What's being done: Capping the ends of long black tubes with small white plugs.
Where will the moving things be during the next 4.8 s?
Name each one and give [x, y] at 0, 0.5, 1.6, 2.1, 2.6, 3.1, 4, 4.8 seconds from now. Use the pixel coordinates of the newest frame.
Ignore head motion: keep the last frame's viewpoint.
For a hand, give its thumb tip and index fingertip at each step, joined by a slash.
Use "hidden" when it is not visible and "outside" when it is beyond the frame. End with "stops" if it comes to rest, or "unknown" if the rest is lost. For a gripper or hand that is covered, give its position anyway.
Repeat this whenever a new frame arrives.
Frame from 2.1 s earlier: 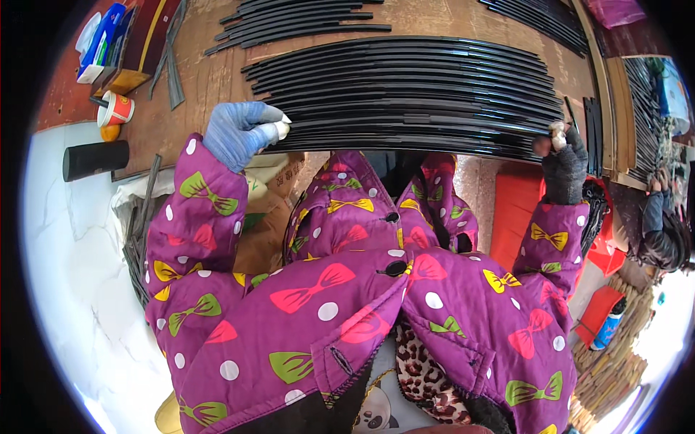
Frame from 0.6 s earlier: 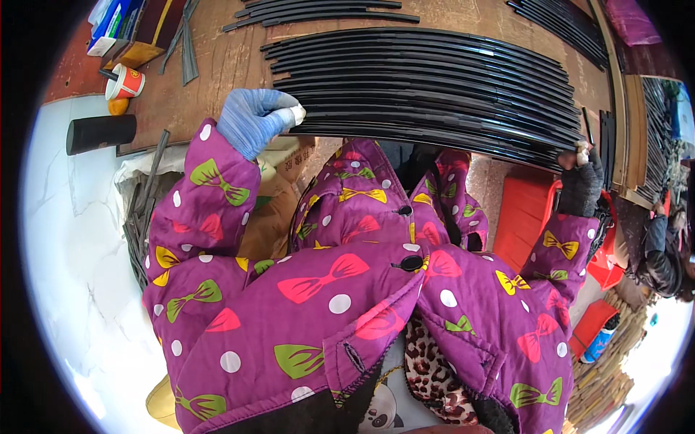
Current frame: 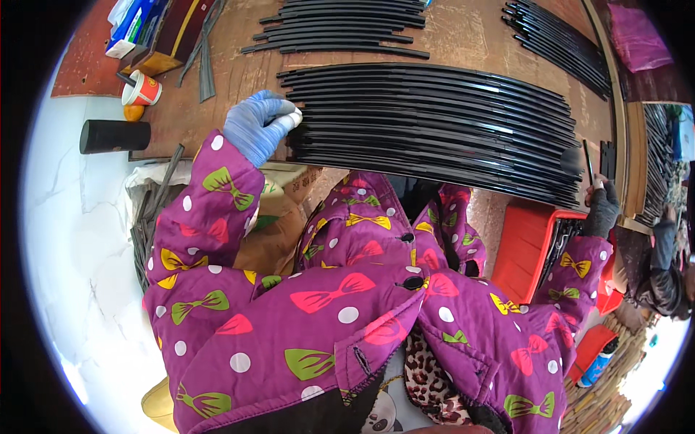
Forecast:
matte black sleeve: [353, 49] [364, 56] [372, 83] [385, 112] [376, 119] [381, 124] [367, 127] [365, 131]
glossy black tube: hidden hidden [503, 110] [504, 130] [499, 119] [500, 139] [490, 145] [488, 149]
left hand: [293, 120]/[293, 114] [314, 65]/[318, 48] [310, 104]/[313, 93] [337, 114]/[342, 99] [319, 129]/[325, 118] [332, 129]/[331, 118] [322, 124]/[326, 115] [327, 130]/[326, 126]
right hand: [598, 179]/[596, 174] [582, 101]/[583, 89] [541, 142]/[536, 125] [517, 141]/[514, 126] [545, 114]/[554, 89] [571, 147]/[557, 145] [552, 159]/[542, 153] [551, 161]/[542, 155]

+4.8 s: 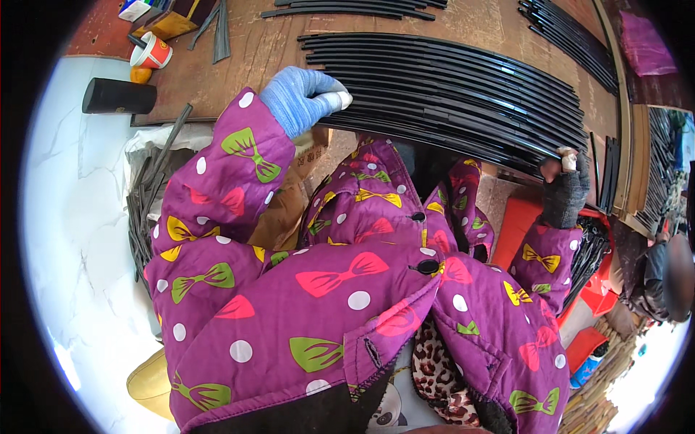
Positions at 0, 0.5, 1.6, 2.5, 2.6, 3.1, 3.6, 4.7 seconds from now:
matte black sleeve: [331, 11] [331, 11] [331, 11] [330, 16] [334, 11] [371, 44] [374, 65] [390, 89]
glossy black tube: hidden hidden hidden [579, 50] [571, 36] [514, 76] [509, 104] [495, 115]
left hand: [344, 100]/[343, 96] [338, 101]/[340, 94] [299, 92]/[300, 79] [311, 19]/[315, 3] [310, 20]/[312, 5] [340, 61]/[346, 43] [346, 70]/[351, 53] [374, 89]/[384, 76]
right hand: [570, 157]/[562, 150] [568, 156]/[560, 148] [611, 140]/[613, 141] [605, 78]/[598, 55] [599, 74]/[592, 50] [554, 121]/[552, 102] [551, 137]/[547, 118] [511, 126]/[501, 110]

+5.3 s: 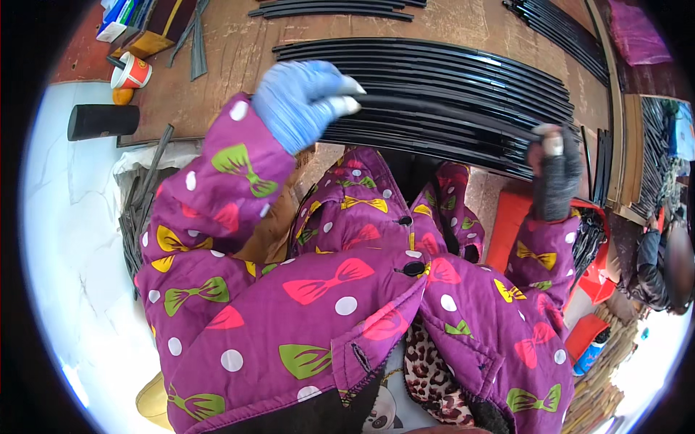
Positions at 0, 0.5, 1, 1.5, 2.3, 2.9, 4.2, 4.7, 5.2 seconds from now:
matte black sleeve: [386, 102] [367, 98] [356, 103] [370, 117] [361, 108] hidden hidden hidden hidden
glossy black tube: [494, 123] [491, 118] [492, 125] [502, 141] [518, 135] hidden hidden hidden hidden
matte black sleeve: hidden hidden hidden hidden hidden [335, 15] [368, 55] [380, 81] [371, 90]
glossy black tube: hidden hidden hidden hidden hidden hidden [500, 83] [507, 97] [508, 108]
left hand: [349, 105]/[356, 90] [323, 98]/[327, 84] [313, 105]/[311, 97] [295, 114]/[295, 108] [277, 103]/[276, 98] [289, 46]/[291, 37] [317, 71]/[316, 57] [341, 83]/[344, 74] [320, 99]/[321, 84]
right hand: [551, 137]/[539, 127] [557, 134]/[541, 125] [562, 146]/[548, 136] [571, 162]/[565, 156] [599, 154]/[594, 152] [580, 92]/[582, 83] [520, 104]/[519, 85] [505, 98]/[503, 71] [592, 126]/[579, 117]

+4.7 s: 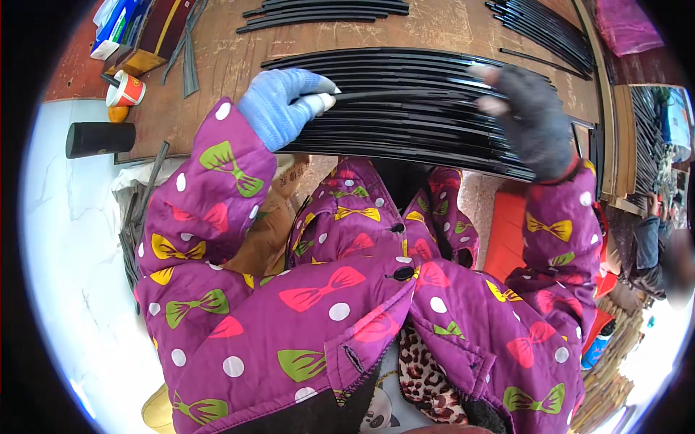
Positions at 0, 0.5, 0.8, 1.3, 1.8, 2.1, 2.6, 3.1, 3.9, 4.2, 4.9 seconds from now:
matte black sleeve: [364, 95] [356, 104] [354, 101] [368, 120] [351, 116] [351, 112] [351, 118] [346, 117] [353, 129] [345, 130] hidden
glossy black tube: [489, 102] [493, 112] [483, 113] [451, 127] [482, 127] [482, 126] [480, 130] [493, 138] [493, 145] [501, 150] hidden
left hand: [326, 100]/[329, 90] [307, 116]/[307, 101] [303, 110]/[305, 97] [344, 124]/[346, 108] [294, 122]/[294, 110] [294, 119]/[295, 105] [297, 122]/[298, 119] [287, 123]/[289, 116] [292, 131]/[297, 125] [271, 132]/[274, 126] [262, 125]/[264, 119]
right hand: [487, 103]/[483, 77] [577, 123]/[564, 116] [557, 126]/[546, 119] [460, 133]/[449, 119] [548, 140]/[535, 131] [548, 144]/[537, 134] [545, 143]/[533, 135] [561, 158]/[554, 149] [559, 163]/[553, 152] [578, 167]/[574, 161] [580, 132]/[581, 127]

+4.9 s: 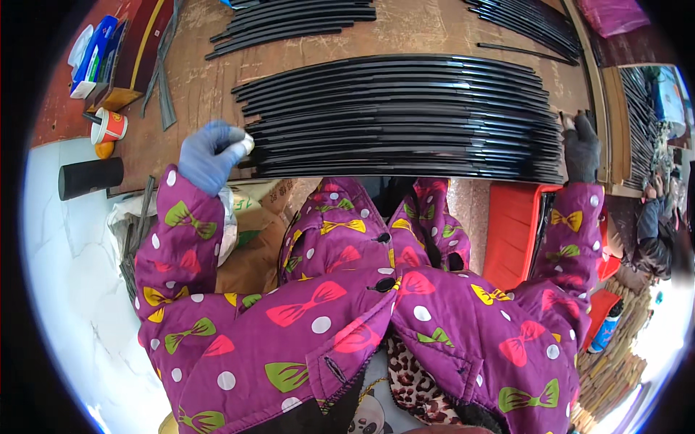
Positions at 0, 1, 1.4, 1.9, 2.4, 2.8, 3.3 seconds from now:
matte black sleeve: [271, 40] [304, 60] [320, 83] [336, 113] [336, 121] [338, 137] [346, 143]
glossy black tube: [528, 52] [471, 51] [450, 89] [442, 104] [483, 118] [468, 135] [429, 140]
left hand: [244, 146]/[246, 140] [265, 81]/[269, 70] [284, 107]/[285, 89] [315, 124]/[317, 109] [300, 132]/[299, 118] [299, 146]/[300, 132] [322, 151]/[324, 135]
right hand: [569, 121]/[570, 116] [509, 77]/[503, 60] [481, 106]/[474, 93] [446, 114]/[438, 99] [570, 118]/[555, 110] [536, 134]/[524, 128] [461, 137]/[448, 134]

